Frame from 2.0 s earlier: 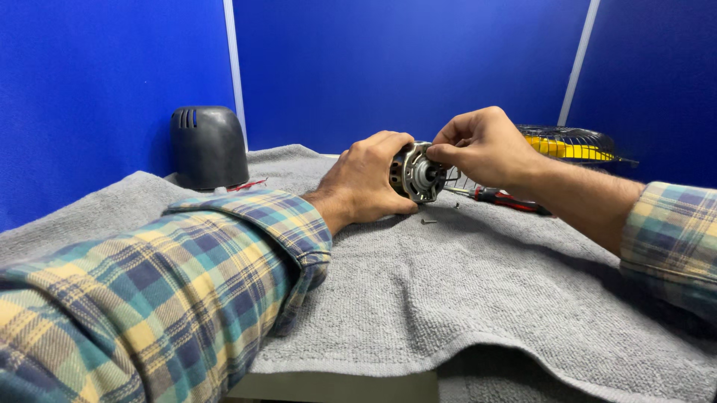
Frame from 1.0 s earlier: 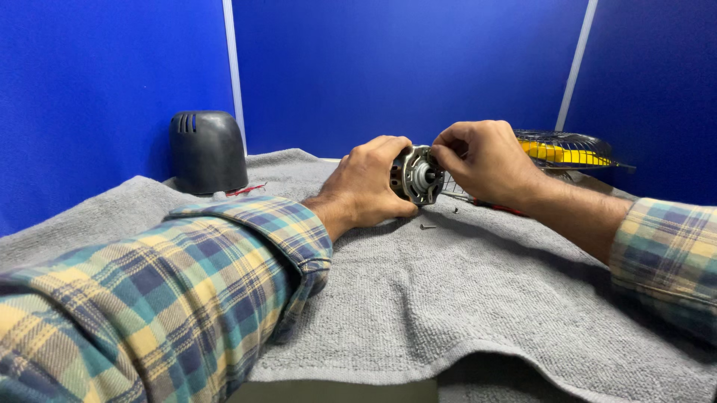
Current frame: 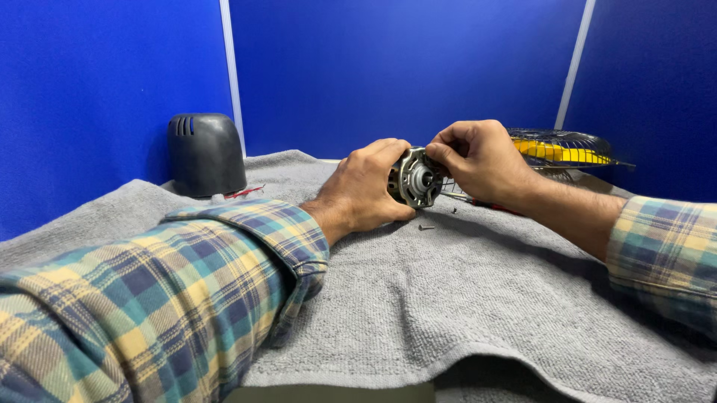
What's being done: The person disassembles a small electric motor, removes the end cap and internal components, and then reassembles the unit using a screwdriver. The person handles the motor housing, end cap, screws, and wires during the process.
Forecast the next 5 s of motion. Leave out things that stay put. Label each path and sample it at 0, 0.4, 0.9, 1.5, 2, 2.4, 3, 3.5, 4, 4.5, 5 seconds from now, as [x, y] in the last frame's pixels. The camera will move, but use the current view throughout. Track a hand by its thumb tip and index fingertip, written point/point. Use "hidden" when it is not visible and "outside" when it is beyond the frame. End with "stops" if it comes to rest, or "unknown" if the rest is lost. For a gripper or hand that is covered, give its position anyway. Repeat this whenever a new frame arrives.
small metal electric motor: [414, 178] [415, 176] [418, 174] [400, 181] [400, 182] [400, 180] [396, 179] stops
red and black screwdriver: [491, 206] [491, 206] [494, 202] [496, 125] [508, 125] [502, 128] [493, 129] [490, 128] [489, 132] stops
left hand: [414, 208]/[407, 159] [413, 210]/[406, 153] [431, 201]/[417, 152] [405, 160]/[392, 153] [404, 159]/[394, 155] [404, 159]/[394, 157] [397, 152]/[388, 156] stops
right hand: [431, 148]/[433, 155] [428, 145]/[436, 148] [503, 216]/[497, 194] [522, 98]/[529, 96] [549, 90]/[558, 88] [541, 96]/[552, 92] [531, 101]/[529, 101] [528, 100]/[519, 111] [522, 108]/[513, 119] [523, 107]/[508, 122] [521, 104]/[512, 111]

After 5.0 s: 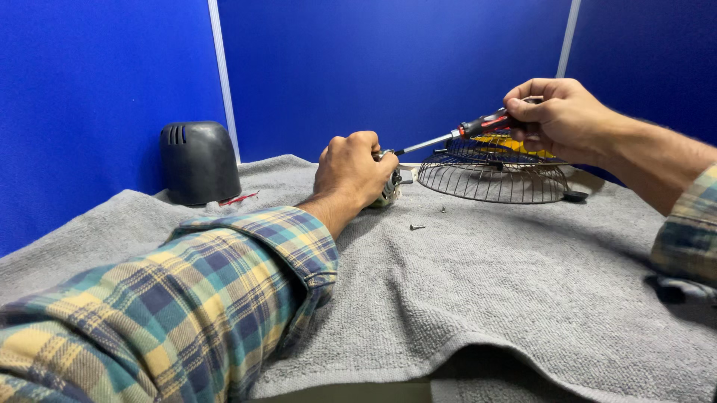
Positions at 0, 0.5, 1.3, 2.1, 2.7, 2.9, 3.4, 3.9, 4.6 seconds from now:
red and black screwdriver: [475, 128] [474, 130] [469, 135] [468, 130] [466, 133] stops
right hand: [511, 101]/[502, 109] [511, 108]/[498, 113] [503, 118]/[494, 119] [505, 103]/[497, 102] [501, 114]/[497, 128] [501, 116]/[495, 129] [500, 104]/[492, 116] [488, 110]/[489, 134] [493, 120]/[486, 121]

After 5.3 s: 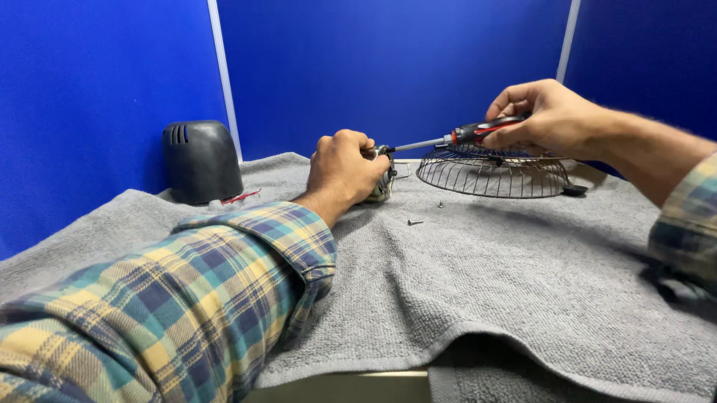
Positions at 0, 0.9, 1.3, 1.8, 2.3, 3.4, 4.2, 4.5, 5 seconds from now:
small metal electric motor: [379, 177] [377, 178] [369, 173] [395, 162] [392, 161] [404, 157] stops
red and black screwdriver: [464, 134] [462, 134] [476, 125] [445, 192] stops
left hand: [381, 156]/[373, 154] [384, 160]/[371, 158] [373, 151]/[359, 146] [384, 127]/[379, 139] [377, 127]/[374, 140] [421, 180]/[419, 110] [415, 178]/[412, 108] [414, 177]/[411, 107] [410, 177]/[404, 106]
right hand: [487, 140]/[487, 132] [492, 135]/[491, 129] [498, 122]/[496, 126] [413, 157]/[414, 136] [411, 177]/[405, 148] [417, 166]/[417, 157] [420, 167]/[417, 157] [420, 166]/[420, 158] [450, 181]/[444, 181]

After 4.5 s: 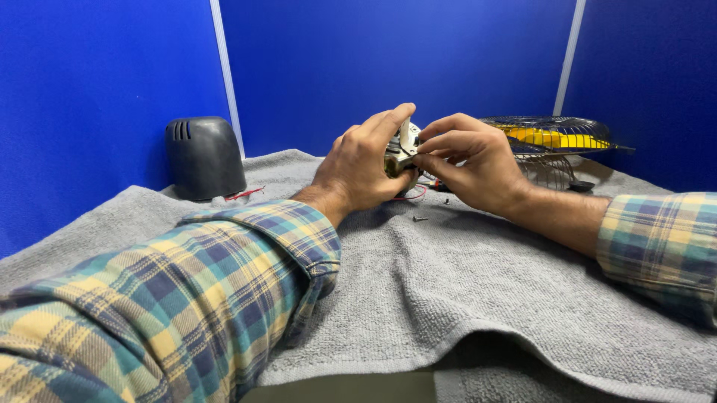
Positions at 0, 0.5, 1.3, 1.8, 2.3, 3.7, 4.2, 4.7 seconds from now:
small metal electric motor: [403, 151] [402, 151] [403, 155] [402, 155] [404, 158] [409, 165] stops
small dark screw: [420, 219] [420, 219] [414, 140] [410, 147] [413, 155] [418, 158] [418, 158] [420, 164]
left hand: [414, 173]/[412, 103] [410, 173]/[405, 102] [413, 174]/[410, 107] [414, 176]/[411, 106] [415, 179]/[419, 104] [416, 187]/[424, 110] [418, 188]/[428, 112] [415, 189]/[428, 117]
right hand: [420, 162]/[420, 154] [449, 177]/[444, 177] [421, 141]/[415, 138] [418, 152]/[418, 151] [423, 157]/[424, 159] [424, 156]/[422, 160] [420, 162]/[423, 163] [425, 162]/[427, 170]

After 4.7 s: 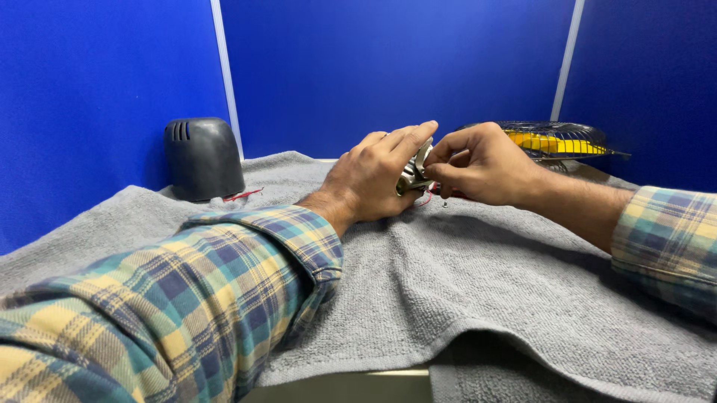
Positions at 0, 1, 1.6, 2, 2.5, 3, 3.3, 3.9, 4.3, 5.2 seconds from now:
small metal electric motor: [412, 172] [411, 173] [414, 172] [407, 171] [411, 171] [401, 168] [389, 163] stops
red and black screwdriver: [441, 190] [441, 190] [441, 190] [441, 190] [483, 137] [503, 147] [496, 148] [492, 150] stops
small dark screw: [425, 169] [424, 172] hidden hidden hidden hidden hidden [406, 179] [406, 179] [405, 173]
left hand: [418, 193]/[433, 122] [421, 193]/[435, 122] [415, 194]/[436, 129] [424, 190]/[421, 130] [431, 186]/[435, 133] [414, 195]/[410, 156] [404, 184]/[393, 143] [405, 190]/[399, 152] [405, 187]/[398, 151] [407, 179]/[393, 147]
right hand: [429, 167]/[431, 175] [427, 171]/[427, 176] [482, 201]/[488, 187] [483, 171]/[488, 168] [510, 123]/[506, 117] [537, 124]/[536, 121] [530, 127]/[532, 125] [527, 130]/[528, 127] [527, 133]/[528, 128] [525, 141]/[519, 133]

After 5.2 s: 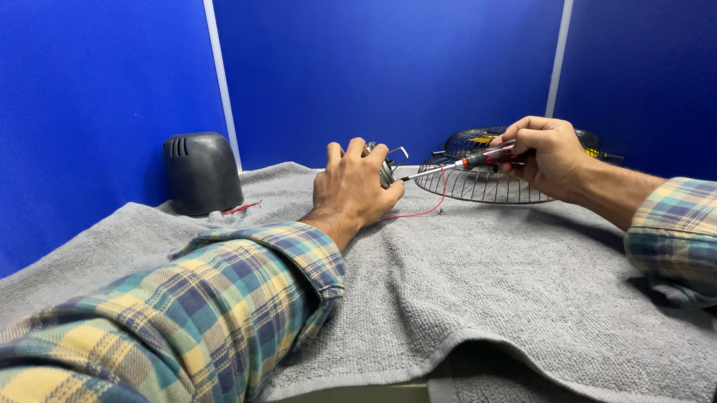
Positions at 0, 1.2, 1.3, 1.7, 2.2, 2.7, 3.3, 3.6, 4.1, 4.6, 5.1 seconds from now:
red and black screwdriver: [476, 160] [466, 151] [465, 151] [464, 153] [463, 160] [462, 165] [460, 166] [460, 169] [456, 171] stops
small dark screw: [398, 180] [389, 183] [389, 182] [388, 182] [389, 190] [388, 190] [385, 189] [386, 190] [383, 192] stops
left hand: [399, 186]/[384, 155] [392, 191]/[377, 155] [392, 191]/[376, 154] [391, 191]/[372, 156] [386, 199]/[378, 167] [385, 199]/[376, 168] [385, 198]/[375, 168] [385, 198]/[376, 168] [377, 207]/[376, 166] stops
right hand: [514, 146]/[507, 138] [498, 127]/[493, 115] [498, 129]/[497, 123] [494, 122]/[492, 123] [491, 128]/[484, 137] [494, 147]/[486, 144] [492, 138]/[484, 140] [490, 141]/[484, 147] [493, 146]/[484, 142] [487, 140]/[480, 153] [481, 149]/[476, 151]

